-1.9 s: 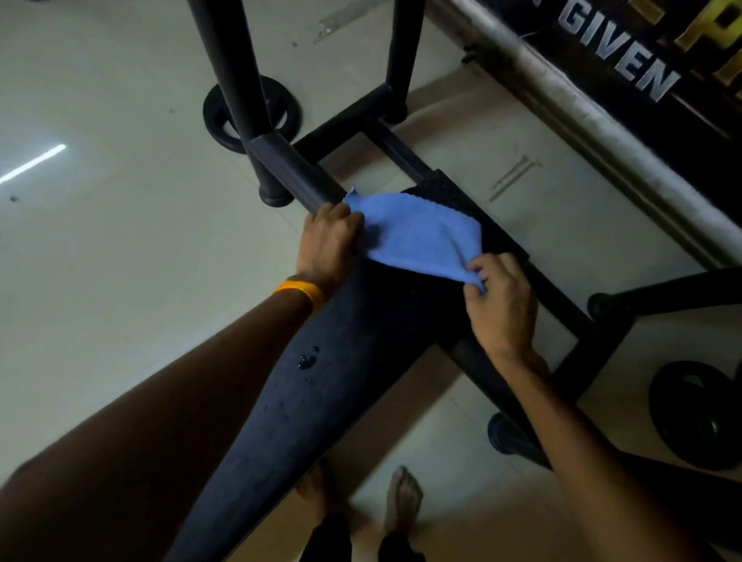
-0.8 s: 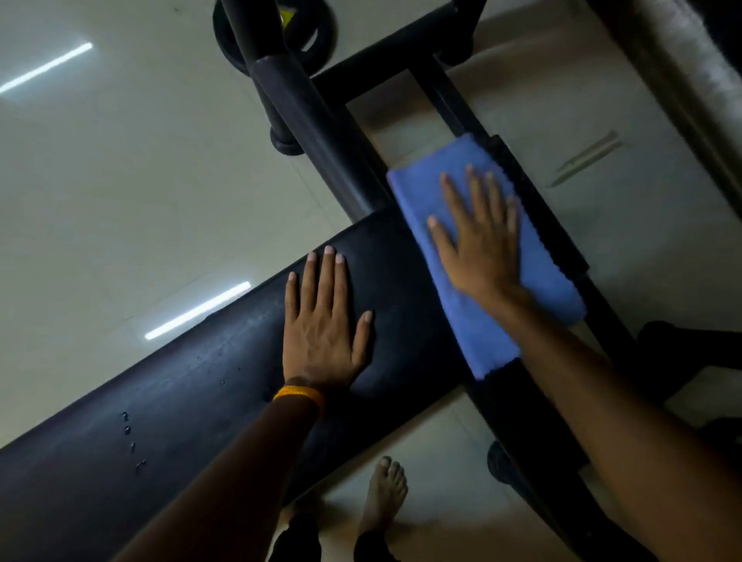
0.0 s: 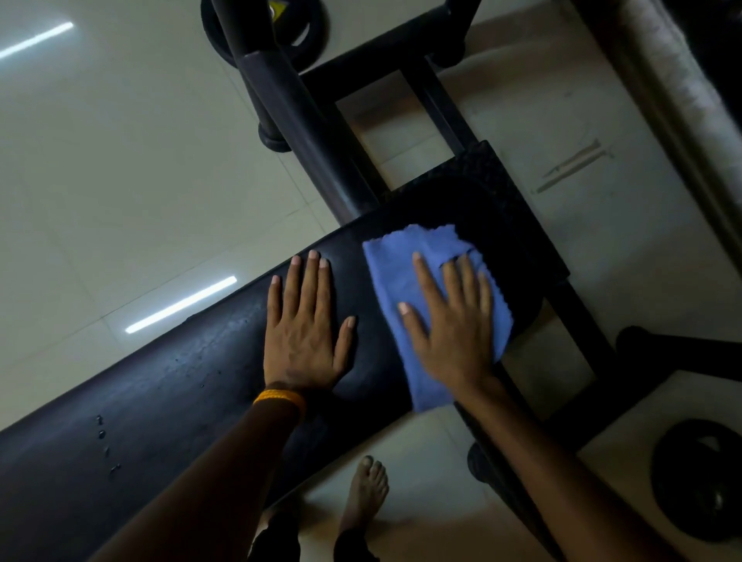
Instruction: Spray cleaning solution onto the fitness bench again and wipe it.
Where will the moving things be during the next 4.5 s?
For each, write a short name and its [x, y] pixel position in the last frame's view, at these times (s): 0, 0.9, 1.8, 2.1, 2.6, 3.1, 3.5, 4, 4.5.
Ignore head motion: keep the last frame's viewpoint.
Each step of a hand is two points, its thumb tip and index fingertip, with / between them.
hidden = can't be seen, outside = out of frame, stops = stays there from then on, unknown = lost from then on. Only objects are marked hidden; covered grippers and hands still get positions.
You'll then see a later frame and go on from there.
blue cleaning cloth: [436, 307] [410, 331] [319, 342] [391, 272] [364, 273] [390, 280] [390, 294] [305, 387] [285, 402]
left hand: [349, 314]/[317, 262] [348, 313]/[316, 263] [229, 366]/[195, 322] [230, 367]/[193, 322] [233, 367]/[194, 322] [231, 368]/[193, 323] [231, 370]/[192, 324] [211, 407]/[189, 360] [206, 412]/[181, 365]
right hand: [404, 301]/[425, 256] [376, 339]/[404, 298] [269, 359]/[271, 310] [343, 256]/[362, 210] [331, 298]/[350, 243] [358, 358]/[374, 332] [369, 381]/[364, 363] [239, 523]/[247, 495] [243, 405]/[246, 349]

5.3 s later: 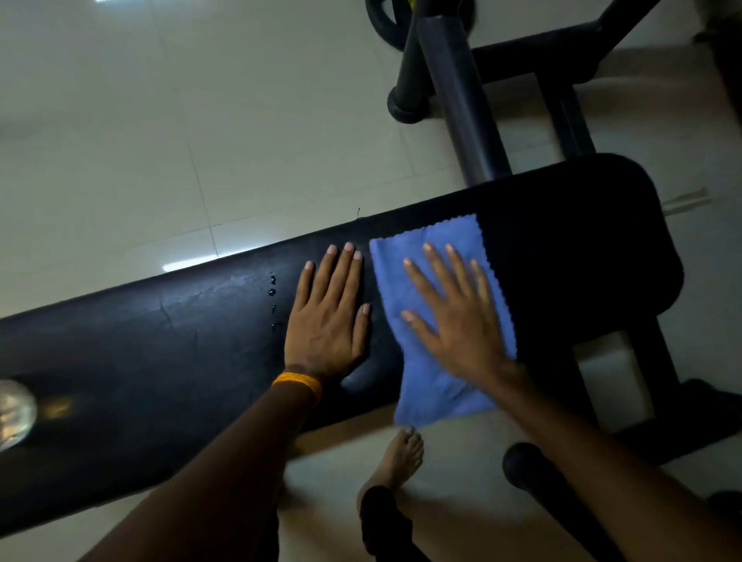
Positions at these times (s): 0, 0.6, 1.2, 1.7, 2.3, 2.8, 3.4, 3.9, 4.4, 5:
blue cleaning cloth: [443, 317] [436, 303] [344, 318] [302, 352] [337, 322] [349, 306] [318, 345] [322, 336] [277, 324] [265, 349]
left hand: [363, 302]/[351, 254] [306, 306]/[287, 260] [225, 329]/[191, 283] [225, 330]/[193, 283] [227, 331]/[194, 284] [227, 331]/[194, 282] [224, 330]/[191, 284] [183, 368]/[154, 320] [135, 388]/[102, 345] [135, 387]/[102, 344]
right hand: [408, 307]/[416, 260] [409, 263]/[440, 225] [299, 302]/[323, 255] [263, 333]/[273, 284] [299, 306]/[298, 260] [314, 293]/[332, 250] [291, 332]/[287, 287] [305, 322]/[303, 281] [237, 292]/[244, 248] [229, 331]/[238, 282]

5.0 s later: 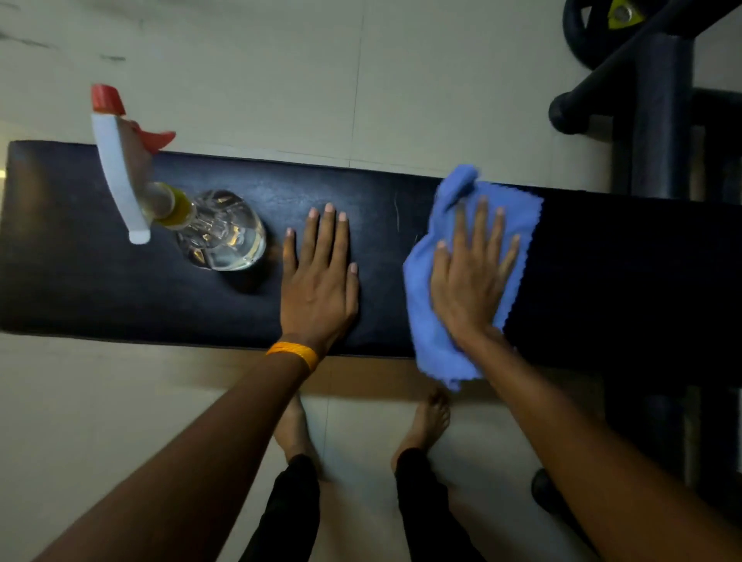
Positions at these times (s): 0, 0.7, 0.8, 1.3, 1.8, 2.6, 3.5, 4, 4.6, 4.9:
blue cleaning cloth: [468, 273] [424, 241] [366, 269] [458, 299] [556, 307] [582, 278] [438, 272] [359, 262] [347, 253] [338, 283]
left hand: [349, 263]/[337, 215] [295, 316]/[287, 271] [289, 316]/[285, 274] [365, 273]/[358, 236] [481, 252]/[473, 206] [428, 261]/[416, 214] [303, 317]/[295, 271] [171, 302]/[147, 262] [171, 271]/[150, 230] [188, 261]/[143, 191]
right hand: [446, 246]/[467, 206] [402, 210]/[425, 175] [340, 239]/[356, 195] [451, 281]/[462, 234] [546, 301]/[554, 260] [577, 247]/[607, 223] [423, 236]/[445, 201] [335, 231]/[357, 194] [315, 235]/[349, 197] [312, 280]/[316, 247]

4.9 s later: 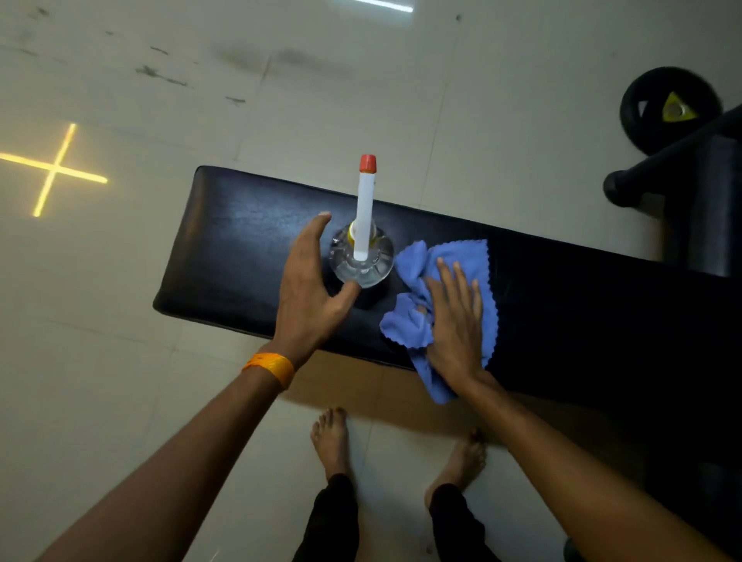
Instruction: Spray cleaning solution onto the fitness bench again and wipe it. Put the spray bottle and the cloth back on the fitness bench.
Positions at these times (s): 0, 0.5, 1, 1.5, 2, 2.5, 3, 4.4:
blue cleaning cloth: [441, 311] [538, 344] outside hidden hidden hidden hidden outside
clear spray bottle with white and red trigger head: [362, 239] [399, 250] hidden hidden hidden hidden hidden outside
left hand: [353, 277]/[327, 220] [430, 236]/[424, 240] unknown
right hand: [418, 305]/[426, 278] [551, 339]/[545, 333] outside unknown

